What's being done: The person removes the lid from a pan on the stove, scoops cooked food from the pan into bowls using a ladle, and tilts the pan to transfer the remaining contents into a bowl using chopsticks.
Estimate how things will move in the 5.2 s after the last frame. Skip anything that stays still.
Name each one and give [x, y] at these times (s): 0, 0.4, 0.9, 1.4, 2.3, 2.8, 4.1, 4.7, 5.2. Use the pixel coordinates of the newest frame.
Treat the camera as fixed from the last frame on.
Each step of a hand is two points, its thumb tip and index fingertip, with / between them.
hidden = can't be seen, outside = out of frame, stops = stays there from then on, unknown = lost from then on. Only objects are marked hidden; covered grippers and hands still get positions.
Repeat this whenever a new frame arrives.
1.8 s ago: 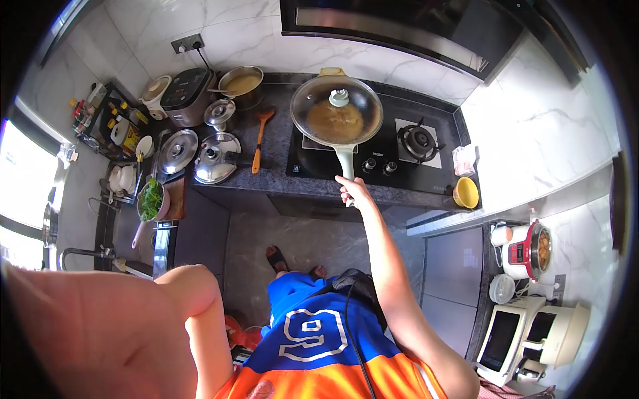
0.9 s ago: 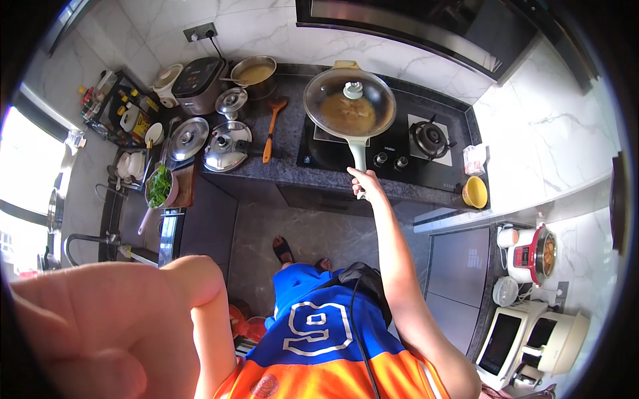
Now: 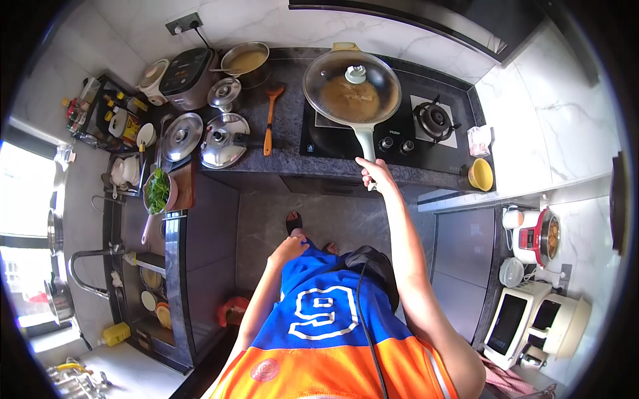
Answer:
left hand: [307, 247]/[304, 242] [280, 221]/[281, 223] [261, 217]/[261, 222] [265, 200]/[266, 204] [265, 206]/[265, 211] [267, 207]/[267, 211] [265, 209]/[265, 212] [266, 210]/[266, 214] [263, 214]/[263, 217]
right hand: [357, 159]/[366, 167] [355, 160]/[363, 167] [347, 159]/[356, 168] [344, 158]/[351, 167] [341, 157]/[350, 165] stops

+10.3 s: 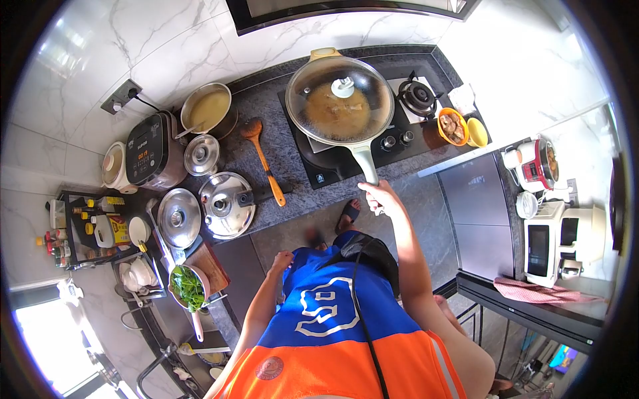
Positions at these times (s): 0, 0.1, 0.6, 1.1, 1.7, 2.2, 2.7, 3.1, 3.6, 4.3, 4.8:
pale green pan with glass lid: [339, 104] [339, 104] [340, 103] [340, 103] [340, 104] [343, 104] [349, 106] [352, 109] [352, 122] [341, 115] [337, 105]
left hand: [293, 255]/[294, 258] [292, 255]/[293, 258] [293, 255]/[293, 258] [293, 254]/[294, 257] [293, 255]/[293, 258] [291, 259]/[292, 261] [302, 262]/[302, 264] [308, 275]/[309, 276] [310, 294]/[309, 293] [287, 284]/[286, 284] [292, 259]/[293, 255]

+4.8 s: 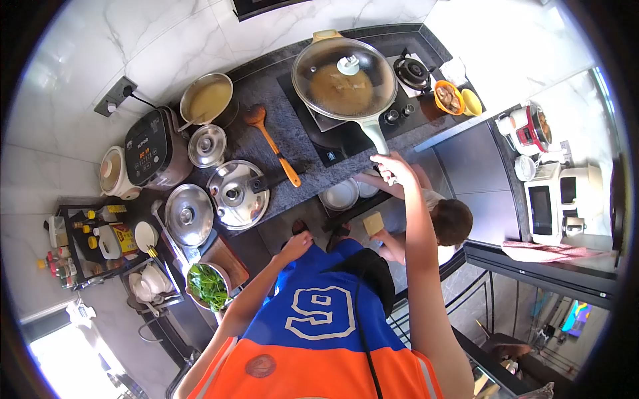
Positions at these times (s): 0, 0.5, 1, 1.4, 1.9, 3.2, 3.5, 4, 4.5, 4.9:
left hand: [310, 242]/[310, 237] [490, 275]/[499, 259] [564, 249]/[554, 250] [591, 271]/[572, 274] unknown

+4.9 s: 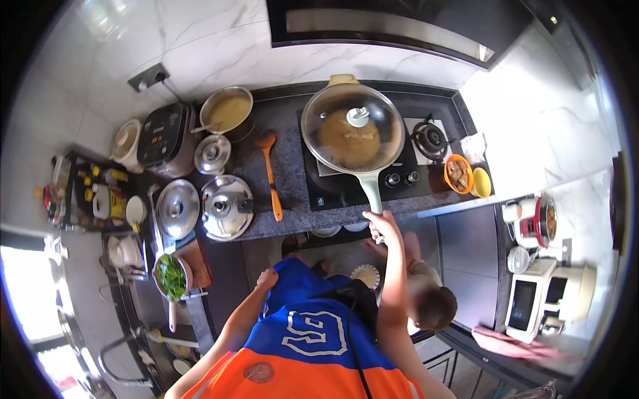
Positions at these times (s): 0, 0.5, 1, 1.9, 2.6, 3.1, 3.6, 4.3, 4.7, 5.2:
left hand: [275, 272]/[275, 272] [272, 250]/[272, 252] [282, 254]/[281, 254] [353, 224]/[354, 229] [389, 222]/[384, 221] [385, 218]/[383, 220] [380, 217]/[377, 218] [381, 216]/[378, 220] [380, 217]/[368, 213] [373, 214]/[369, 212]
right hand: [365, 214]/[371, 221] [364, 215]/[372, 222] [362, 213]/[370, 223] [358, 209]/[365, 222] [371, 206]/[367, 214] [367, 212]/[357, 215] [366, 208]/[354, 214] [391, 220]/[386, 223] [388, 227]/[384, 230] [379, 214]/[377, 221]

